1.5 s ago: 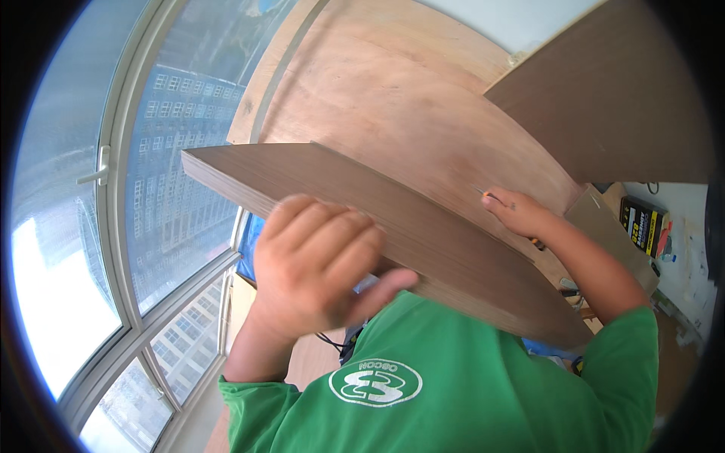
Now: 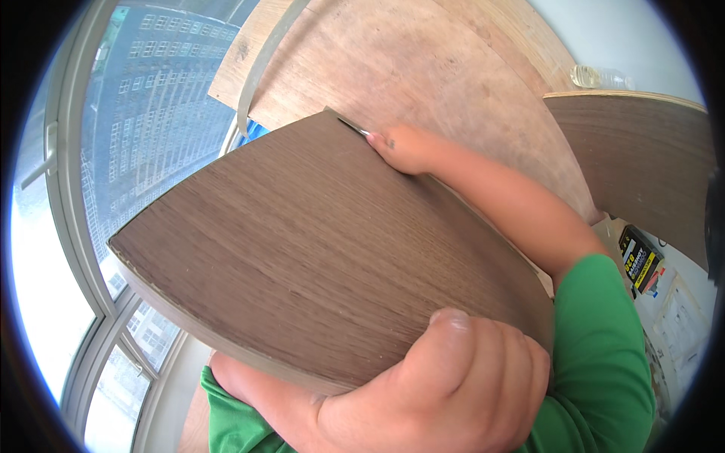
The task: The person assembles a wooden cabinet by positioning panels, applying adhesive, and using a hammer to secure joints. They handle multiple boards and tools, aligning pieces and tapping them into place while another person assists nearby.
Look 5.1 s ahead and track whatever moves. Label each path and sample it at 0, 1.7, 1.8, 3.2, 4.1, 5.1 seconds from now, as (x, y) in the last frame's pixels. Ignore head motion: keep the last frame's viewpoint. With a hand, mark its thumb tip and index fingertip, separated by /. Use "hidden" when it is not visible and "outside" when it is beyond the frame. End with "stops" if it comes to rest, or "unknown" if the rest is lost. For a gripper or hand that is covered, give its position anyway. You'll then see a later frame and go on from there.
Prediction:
wood-grain panel with white back: (323, 249) (316, 260) (315, 260) (312, 255) (355, 250) (414, 273)
black and orange utility knife: (368, 135) (355, 130) (358, 133) (348, 122) (477, 222) (425, 178)
left hand: (476, 361)/(471, 369) (427, 375)/(449, 382) (441, 377)/(455, 383) (422, 359)/(439, 371) (452, 357)/(451, 367) (481, 370)/(452, 360)
right hand: (366, 134)/(383, 152) (355, 130)/(372, 147) (359, 133)/(377, 150) (349, 119)/(371, 141) (482, 223)/(491, 238) (431, 181)/(444, 198)

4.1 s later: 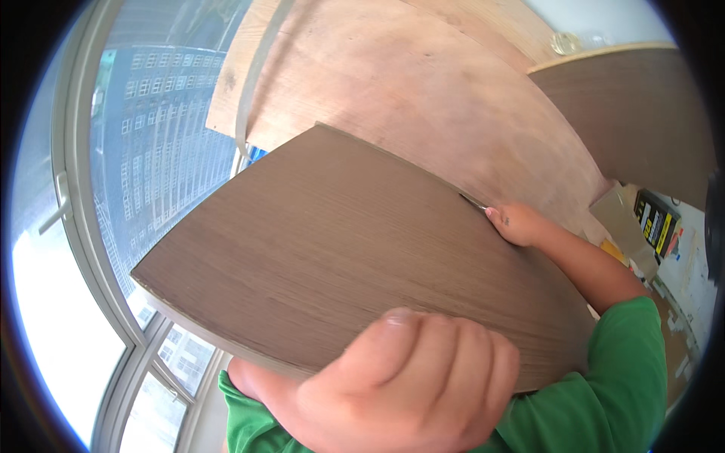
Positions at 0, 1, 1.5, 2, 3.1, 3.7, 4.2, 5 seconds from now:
wood-grain panel with white back: (340, 249) (393, 263) (428, 268) (477, 281) (429, 281) (448, 282) (547, 342) (560, 300)
black and orange utility knife: (485, 210) (427, 174) (538, 231) (504, 138) (510, 140) stops
thin strip of edge banding offcut: (402, 160) (402, 160) (402, 160) (402, 160) (432, 161) (446, 153) hidden (512, 392)
left hand: (448, 344)/(444, 354) (477, 355)/(445, 347) (472, 357)/(433, 350) (459, 355)/(429, 349) (458, 350)/(427, 371) (446, 352)/(432, 362) (481, 334)/(455, 339) (423, 301)/(408, 271)
right hand: (488, 210)/(501, 224) (429, 176)/(447, 190) (535, 230)/(545, 240) (497, 144)/(505, 128) (497, 195)/(500, 191) (502, 199)/(504, 194) (677, 290)/(685, 289) (539, 381)/(538, 379)

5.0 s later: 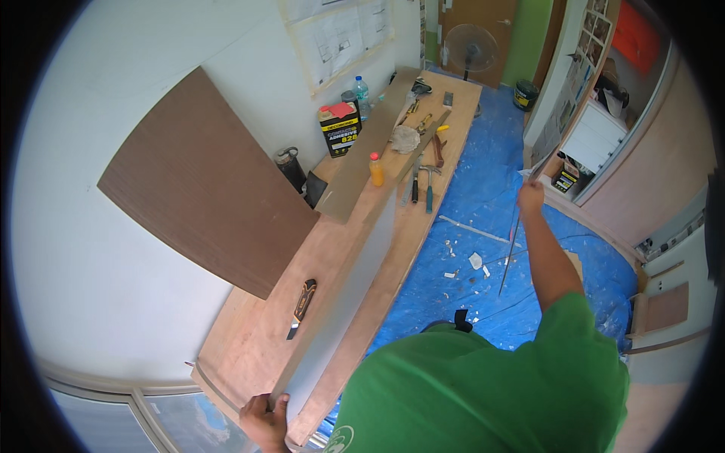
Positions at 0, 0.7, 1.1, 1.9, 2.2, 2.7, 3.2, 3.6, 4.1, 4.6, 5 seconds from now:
wood-grain panel with white back: (346, 289) (334, 297) (339, 285) (335, 289) (332, 292) (334, 296) (325, 298) stops
thin strip of edge banding offcut: (513, 238) (524, 296) (523, 298) (550, 335) (567, 310) (546, 301) (538, 331) (537, 339) (549, 297) (551, 320) (496, 315)
left hand: (287, 399)/(269, 402) (279, 359)/(268, 362) (287, 303)/(275, 306) (285, 290)/(261, 294) stops
right hand: (524, 180)/(523, 183) (528, 307)/(527, 311) (525, 309)/(527, 309) (554, 314)/(555, 315) (592, 296)/(589, 301) (571, 292)/(568, 296) (564, 327)/(561, 329) (560, 333)/(558, 336) (568, 295)/(565, 297) (573, 320)/(570, 322) (531, 303)/(532, 307)

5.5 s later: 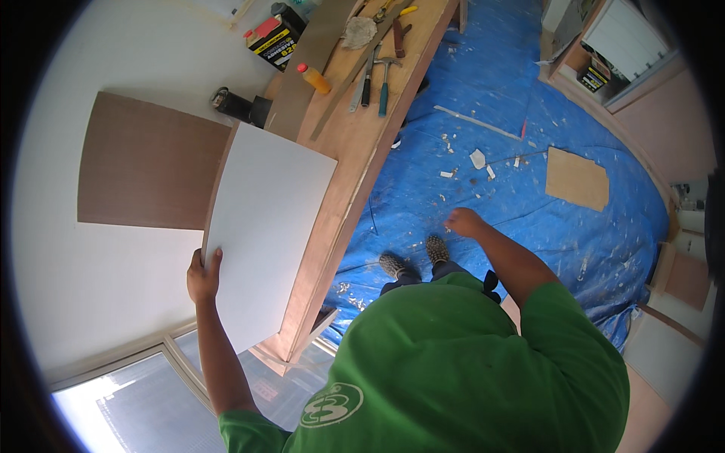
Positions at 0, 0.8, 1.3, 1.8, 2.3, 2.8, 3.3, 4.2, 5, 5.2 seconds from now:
wood-grain panel with white back: (263, 232) (262, 226) (267, 232) (261, 246) (255, 281) (242, 307) (254, 274) (248, 327) (127, 258) (121, 287)
left hand: (219, 250)/(207, 253) (220, 247)/(205, 253) (229, 255)/(212, 258) (238, 258)/(223, 260) (242, 255)/(241, 267) (207, 276)/(199, 268) (284, 324)/(281, 326) (305, 321)/(303, 320) (253, 333)/(221, 325) (234, 355)/(177, 340)
right hand: (442, 224)/(452, 223) (493, 229)/(498, 234) (512, 240)/(516, 243) (495, 224)/(499, 227) (339, 207)/(348, 206) (249, 235)/(231, 223) (239, 225)/(227, 208) (241, 313)/(231, 300) (39, 298)/(32, 259) unknown

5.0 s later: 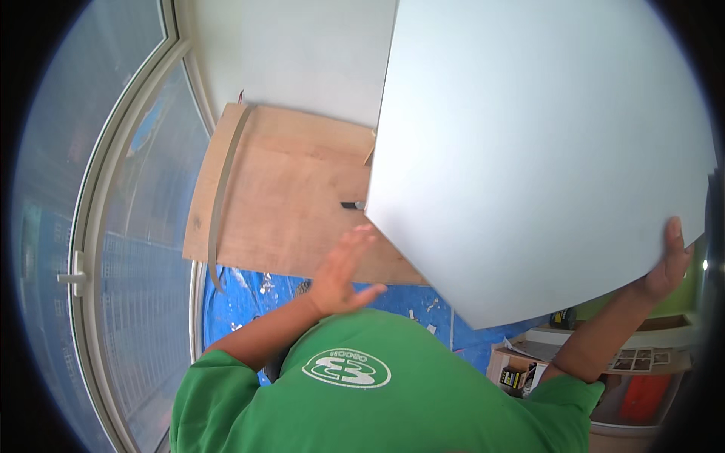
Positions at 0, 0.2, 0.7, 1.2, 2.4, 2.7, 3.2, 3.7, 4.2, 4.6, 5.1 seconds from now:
wood-grain panel with white back: (532, 159) (536, 156) (563, 157) (554, 131) (512, 181) (521, 182) (531, 184) (533, 176) (458, 201) (427, 228) (445, 243)
left hand: (381, 286)/(373, 234) (461, 331)/(484, 263) (463, 304)/(506, 271) (338, 172)/(352, 159) (298, 165)/(297, 151) (289, 158)/(289, 144) (270, 156)/(278, 141) (259, 155)/(276, 142) (259, 173)/(252, 149) (285, 207)/(266, 157) (385, 250)/(374, 203)
right hand: (674, 223)/(669, 196) (684, 242)/(679, 217) (668, 295)/(668, 270) (668, 325)/(671, 308) (566, 314)/(563, 286) (569, 312)/(567, 282) (568, 313)/(567, 282) (567, 307)/(564, 279) (502, 291)/(494, 267) (454, 279)/(444, 257) (456, 270)/(444, 251)

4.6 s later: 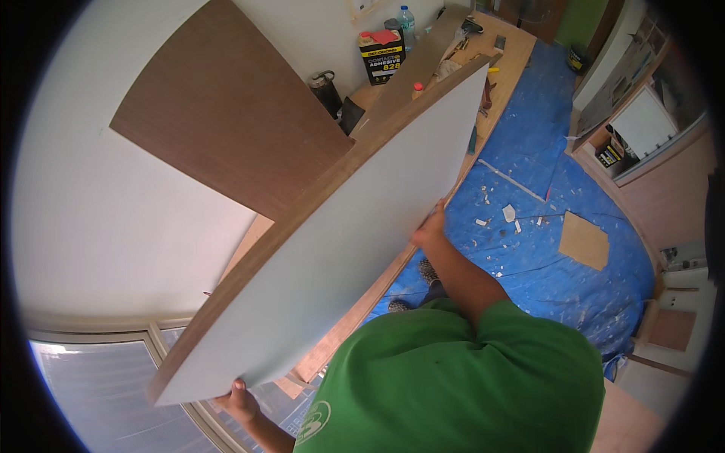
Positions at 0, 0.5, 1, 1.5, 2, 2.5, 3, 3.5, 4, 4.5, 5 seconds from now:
wood-grain panel with white back: (340, 238) (374, 216) (363, 234) (368, 241) (378, 217) (400, 198) (373, 246) (369, 249) (338, 290) (330, 309) (326, 311)
claw hammer with teal handle: (472, 139) (472, 139) (472, 139) (472, 139) (472, 139) (472, 139) (484, 139) (495, 139) (527, 135) (374, 269) (347, 307)
left hand: (235, 380)/(212, 364) (273, 358)/(240, 344) (286, 361)/(267, 351) (296, 354)/(282, 346) (319, 346)/(313, 342) (343, 277)/(323, 271) (366, 284)/(341, 278) (364, 276)/(340, 272) (302, 349)/(285, 349) (295, 360)/(283, 345) (302, 354)/(296, 339)
right hand: (442, 199)/(415, 194) (441, 182)/(416, 182) (433, 136)/(424, 95) (398, 203)/(389, 177) (387, 211)/(375, 183) (480, 124)/(479, 131) (471, 131)/(470, 134) (492, 126)/(493, 135) (529, 121)/(519, 125) (377, 269)/(385, 287) (345, 314)/(366, 328)

